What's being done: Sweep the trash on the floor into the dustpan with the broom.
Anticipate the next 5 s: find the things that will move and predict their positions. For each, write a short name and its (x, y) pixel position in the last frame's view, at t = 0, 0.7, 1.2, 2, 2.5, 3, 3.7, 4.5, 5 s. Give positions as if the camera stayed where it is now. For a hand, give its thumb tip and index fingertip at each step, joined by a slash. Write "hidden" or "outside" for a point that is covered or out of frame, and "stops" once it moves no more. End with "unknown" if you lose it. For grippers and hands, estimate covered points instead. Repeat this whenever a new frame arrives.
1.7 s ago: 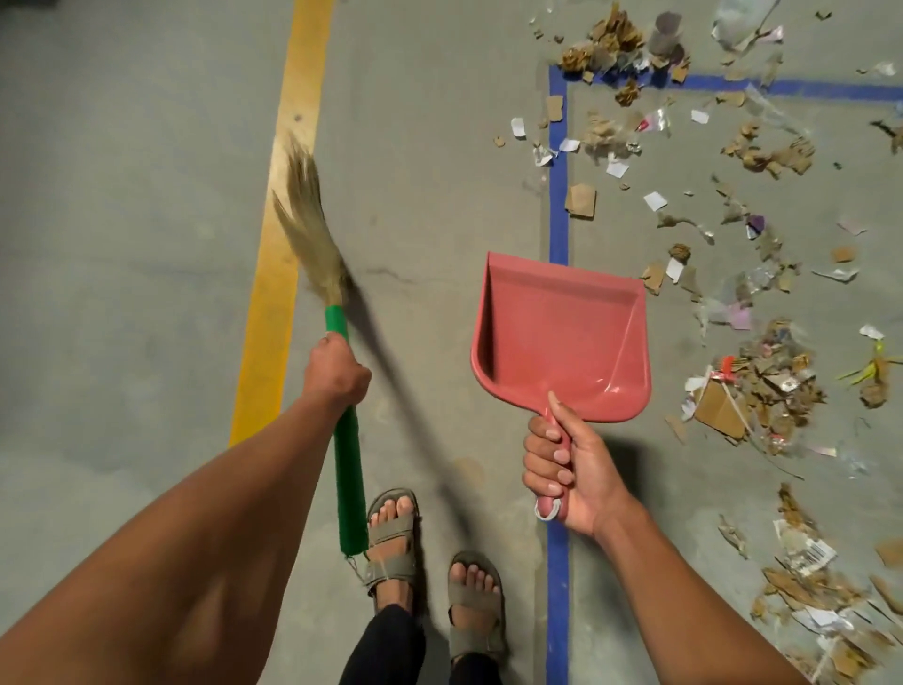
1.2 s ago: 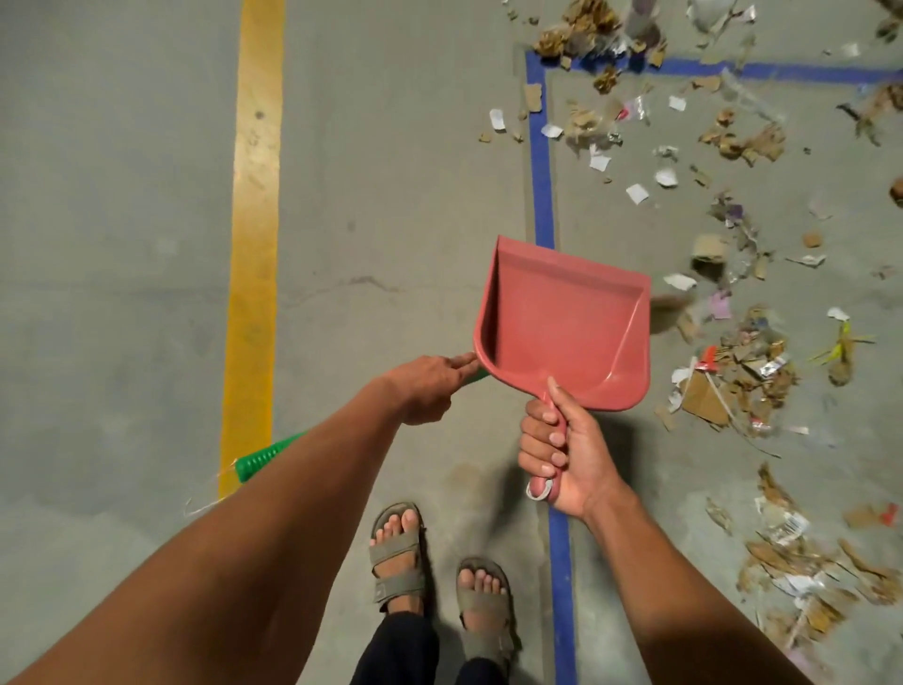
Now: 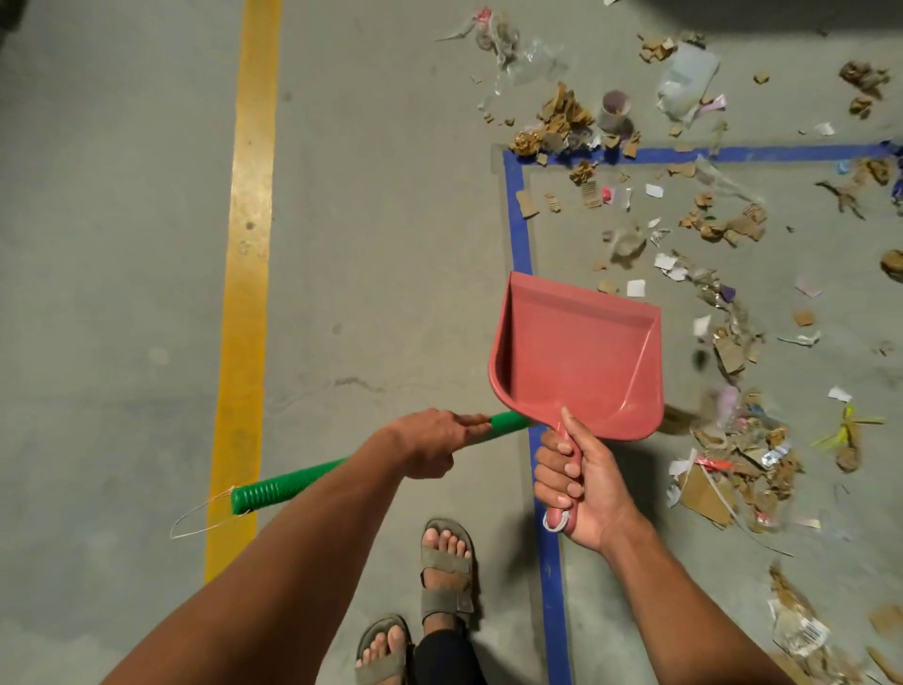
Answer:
grass broom with green handle: (505, 422) (233, 337) (295, 337) (436, 225) (397, 132) (351, 133) (351, 16) (499, 83) (458, 6)
red plastic dustpan: (578, 360) (486, 333) (346, 268) (523, 201) (530, 137) (479, 123) (493, 59) (575, 88) (597, 60)
crumpled brown paper: (559, 116) (559, 116) (559, 116) (557, 100) (550, 52) (532, 15) (532, 15) hidden hidden
tangled plastic scrap with pink bit: (494, 32) (494, 32) (494, 32) (494, 32) (494, 32) (494, 32) (494, 32) (627, 49) outside
left hand: (442, 443)/(495, 417) (255, 388)/(239, 368) (252, 363)/(312, 322) (385, 258)/(417, 228) (340, 176)/(372, 133) (326, 185)/(334, 152) (314, 70)/(330, 26) (440, 89)/(485, 78) (422, 34)/(444, 6)
right hand: (558, 410)/(565, 451) (474, 388)/(481, 426) (333, 325)/(337, 366) (499, 244)/(499, 269) (500, 181)/(498, 206) (451, 165)/(443, 186) (458, 104)/(447, 125) (543, 117)/(538, 133) (559, 88)/(554, 106)

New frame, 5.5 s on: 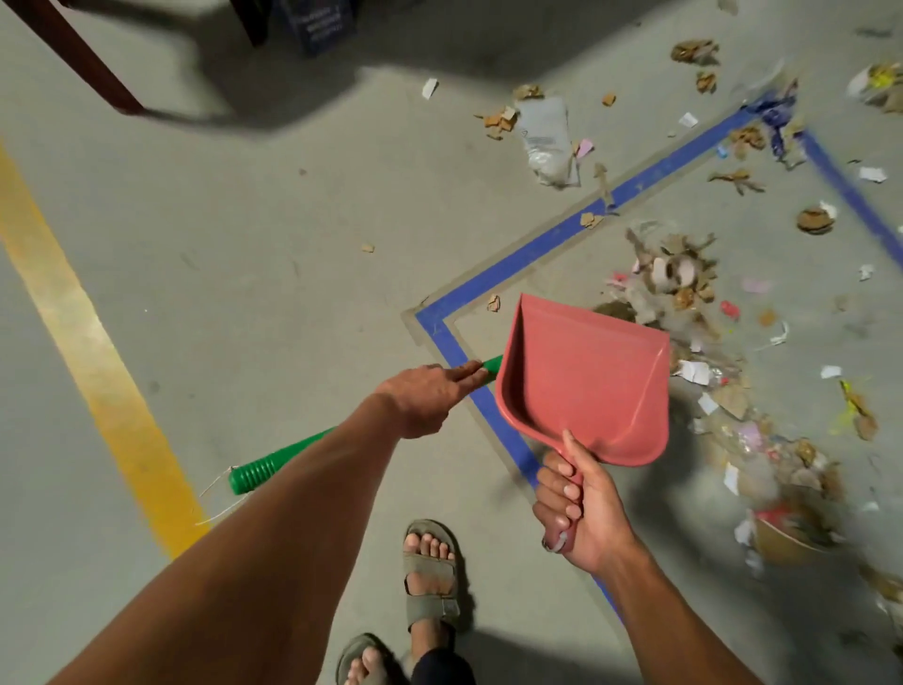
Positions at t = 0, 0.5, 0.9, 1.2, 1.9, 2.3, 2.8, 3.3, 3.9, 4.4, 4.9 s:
grass broom with green handle: (490, 369) (320, 329) (432, 403) (438, 366) (492, 376) (421, 227) (407, 149) (512, 163) (419, 112) (592, 170) (477, 141)
red plastic dustpan: (584, 383) (551, 389) (558, 416) (581, 406) (601, 371) (623, 277) (589, 200) (607, 158) (640, 188) (687, 202) (699, 199)
left hand: (432, 397)/(493, 363) (298, 405)/(303, 342) (377, 455)/(414, 404) (375, 427)/(418, 371) (431, 405)/(485, 369) (378, 287)/(402, 230) (400, 192)/(394, 173) (442, 171)/(503, 157) (412, 152)/(403, 133) (519, 186)/(575, 168) (468, 181)/(460, 164)
right hand: (562, 432)/(571, 476) (527, 440)/(533, 484) (533, 468)/(542, 512) (554, 458)/(561, 506) (575, 420)/(582, 463) (591, 326)/(596, 367) (560, 243)/(559, 267) (576, 199)/(574, 225) (610, 229)/(610, 256) (650, 247)/(650, 276) (657, 239)/(656, 267)

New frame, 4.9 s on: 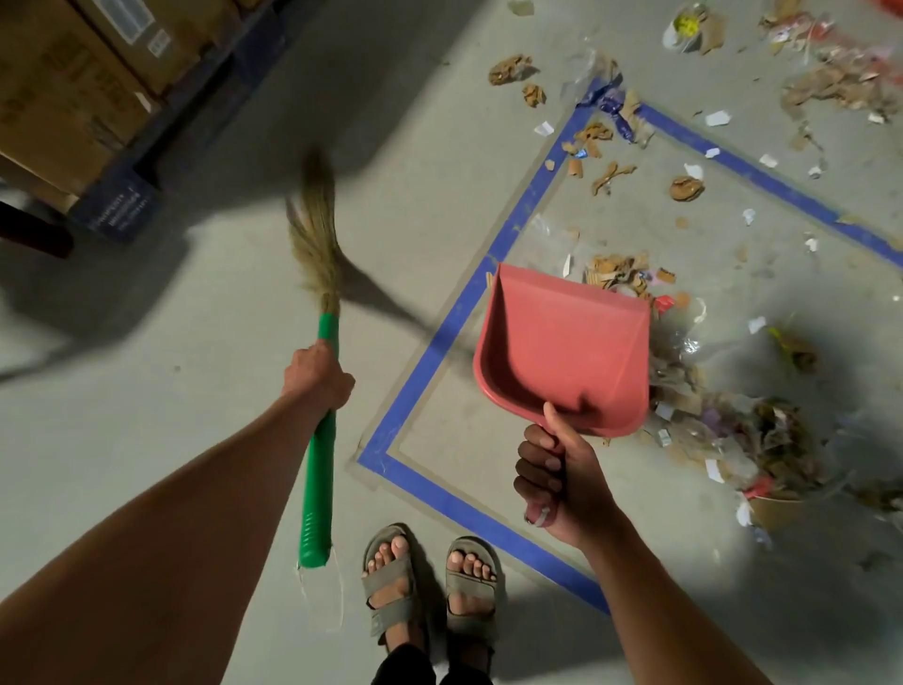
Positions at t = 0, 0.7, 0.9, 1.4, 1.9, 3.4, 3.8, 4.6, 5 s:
grass broom with green handle: (327, 332) (409, 301) (348, 297) (440, 276) (291, 128) (459, 80) (492, 148) (505, 42) (573, 124)
red plastic dustpan: (563, 354) (593, 329) (570, 318) (554, 270) (523, 148) (643, 94) (670, 145) (697, 97) (680, 111)
dark blue wrapper: (610, 103) (610, 103) (610, 103) (610, 103) (610, 103) (610, 103) (610, 103) (610, 103) (760, 180)
left hand: (336, 380)/(322, 358) (363, 366)/(391, 308) (335, 360)/(335, 313) (369, 313)/(421, 275) (298, 176)/(287, 159) (401, 121)/(439, 79) (461, 179)/(479, 154) (494, 78)/(490, 65) (514, 137)/(557, 119)
right hand: (541, 409)/(551, 450) (565, 379)/(570, 421) (543, 370)/(545, 410) (529, 322)/(531, 360) (503, 200)/(506, 228) (601, 134)/(593, 152) (631, 183)/(624, 202) (658, 138)/(651, 165) (643, 147)/(638, 173)

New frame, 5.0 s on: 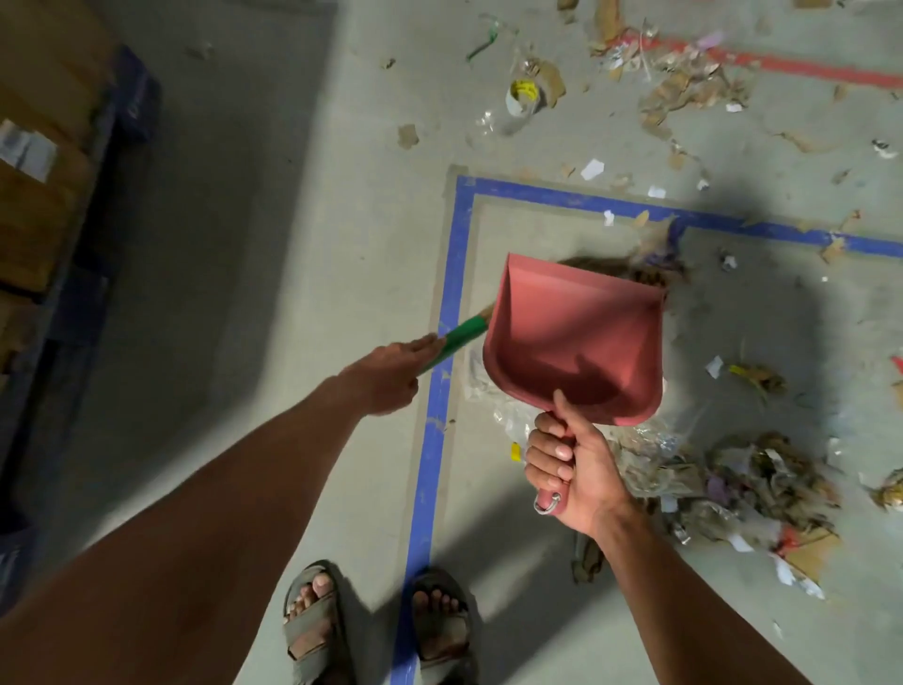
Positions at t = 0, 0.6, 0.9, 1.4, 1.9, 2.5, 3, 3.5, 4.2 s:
grass broom with green handle: (461, 335) (283, 214) (386, 218) (283, 80) (200, 55) outside outside outside outside
red plastic dustpan: (576, 343) (506, 188) (469, 169) (417, 18) outside outside outside outside outside
dark blue wrapper: (663, 247) (705, 259) (705, 259) (705, 259) hidden hidden hidden hidden hidden
left hand: (403, 378)/(441, 333) (297, 254)/(286, 245) (342, 252)/(371, 224) (263, 138)/(265, 96) (204, 92)/(194, 77) (246, 47)/(261, 1) (275, 4)/outside outside outside
right hand: (552, 394)/(561, 438) (487, 248)/(495, 284) (454, 219)/(455, 242) (404, 77)/(413, 103) (393, 44)/(402, 60) outside outside outside outside

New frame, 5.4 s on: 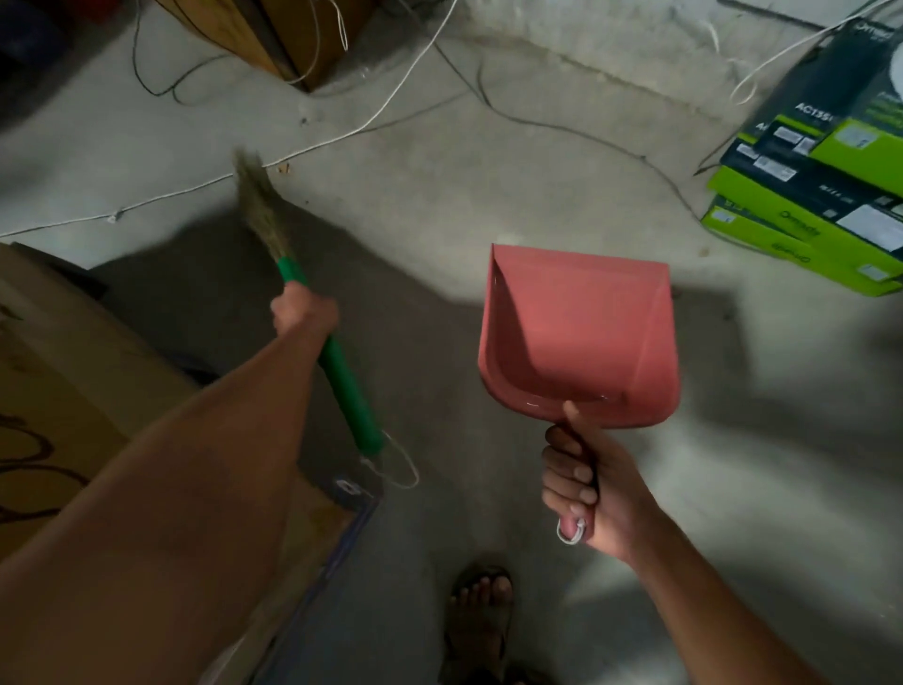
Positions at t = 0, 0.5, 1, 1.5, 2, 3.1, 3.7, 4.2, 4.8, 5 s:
grass broom with green handle: (292, 275) (378, 325) (462, 276) (471, 256) (543, 360) (603, 457) (670, 532) (701, 675) (752, 614) outside
red plastic dustpan: (580, 339) (601, 335) (635, 352) (705, 330) (723, 389) outside outside outside outside outside
left hand: (318, 308)/(297, 304) (377, 401)/(362, 353) (431, 329)/(443, 289) (444, 324)/(451, 268) (474, 420)/(507, 370) (568, 520)/(576, 459) (613, 612)/(627, 534) outside/(657, 655) (706, 669)/(711, 611) outside
right hand: (562, 411)/(578, 454) (584, 414)/(603, 464) (611, 423)/(625, 471) (669, 410)/(683, 464) (689, 470)/(701, 530) outside outside outside outside outside

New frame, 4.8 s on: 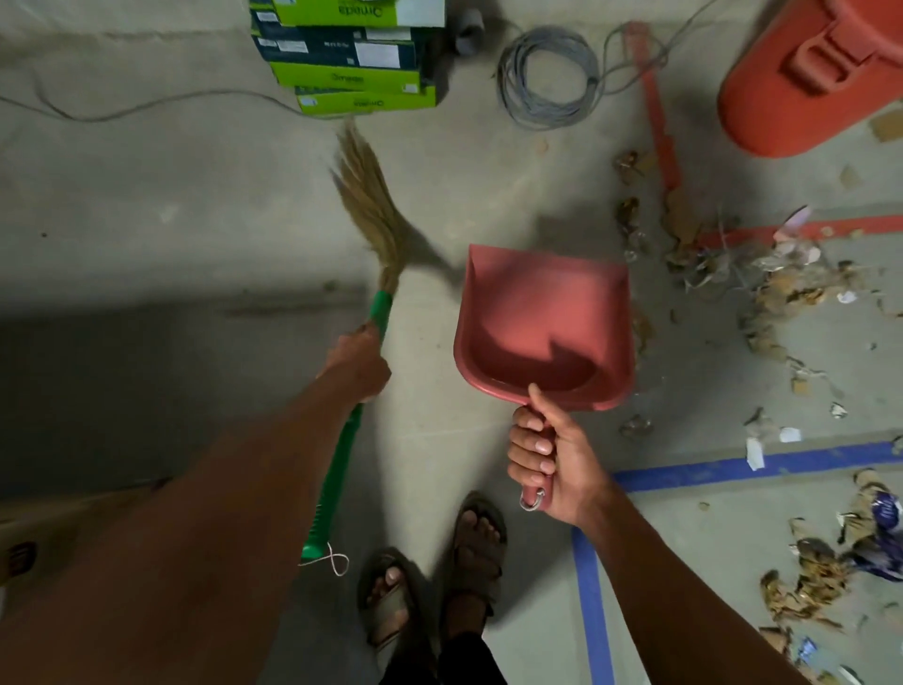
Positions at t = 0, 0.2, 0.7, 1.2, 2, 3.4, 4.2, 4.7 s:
grass broom with green handle: (380, 314) (466, 311) (498, 276) (498, 156) (465, 151) (473, 28) (450, 71) (479, 1)
red plastic dustpan: (545, 329) (588, 328) (643, 277) (675, 179) (622, 104) (615, 116) (626, 88) (612, 104)
short cardboard tube: (468, 32) (468, 32) (468, 32) (468, 32) (468, 32) (496, 47) (503, 13) hidden
left hand: (370, 360)/(369, 332) (430, 353)/(448, 316) (470, 316)/(480, 286) (468, 216)/(476, 165) (427, 214)/(436, 166) (471, 66)/(458, 54) (411, 133)/(427, 80) (460, 41)/(456, 30)
right hand: (528, 390)/(538, 429) (569, 389)/(579, 426) (617, 338)/(627, 372) (646, 249)/(657, 284) (600, 168)/(608, 207) (592, 179)/(598, 205) (603, 153)/(612, 183) (590, 163)/(595, 194)

